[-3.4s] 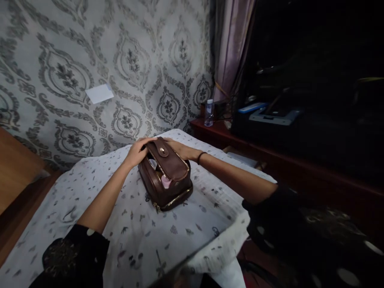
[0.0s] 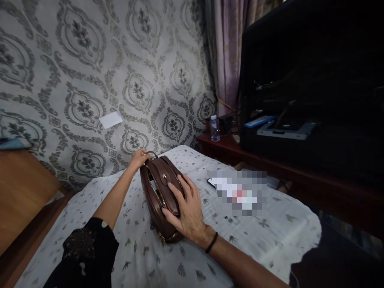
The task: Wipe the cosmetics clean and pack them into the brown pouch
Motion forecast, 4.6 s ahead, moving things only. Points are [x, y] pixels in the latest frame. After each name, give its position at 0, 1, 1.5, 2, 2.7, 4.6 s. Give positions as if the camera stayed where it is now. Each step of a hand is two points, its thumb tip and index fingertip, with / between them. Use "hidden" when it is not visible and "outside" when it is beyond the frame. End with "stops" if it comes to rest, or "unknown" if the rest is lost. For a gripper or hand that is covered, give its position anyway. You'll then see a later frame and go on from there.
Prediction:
left hand: [151, 154]/[149, 153] [156, 148]/[154, 147] unknown

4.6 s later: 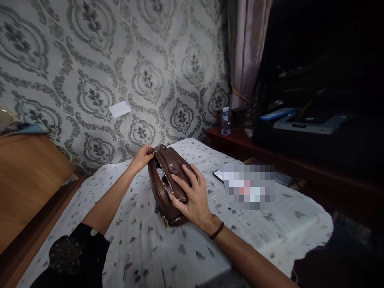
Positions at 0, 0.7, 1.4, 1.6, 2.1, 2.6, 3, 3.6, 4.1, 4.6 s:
right hand: [172, 190]/[171, 177] [172, 192]/[172, 178] [174, 194]/[173, 179] [173, 194]/[173, 178] [169, 200]/[173, 178] [173, 194]/[174, 177] [175, 193]/[177, 176] [174, 193]/[176, 177] [169, 195]/[178, 170] [173, 194]/[176, 173]

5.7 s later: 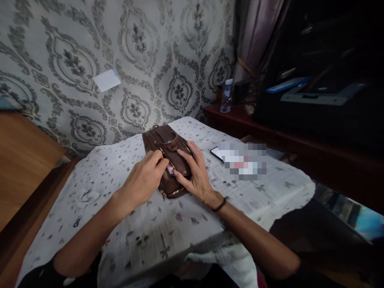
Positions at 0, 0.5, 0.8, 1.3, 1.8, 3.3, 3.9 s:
left hand: [161, 165]/[167, 166] [159, 168]/[168, 176] [164, 159]/[162, 167] [158, 159]/[163, 167] [167, 160]/[166, 167] [176, 128]/[172, 129] [181, 130]/[176, 133]
right hand: [174, 170]/[176, 151] [174, 172]/[176, 150] [174, 170]/[176, 150] [173, 169]/[176, 149] [175, 166]/[175, 152] [169, 171]/[168, 156] [170, 173]/[169, 156]

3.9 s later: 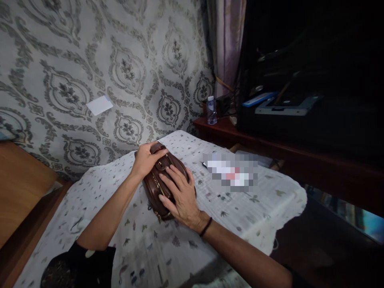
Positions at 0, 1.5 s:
right hand: [161, 193]/[158, 175] [176, 180]/[185, 164]

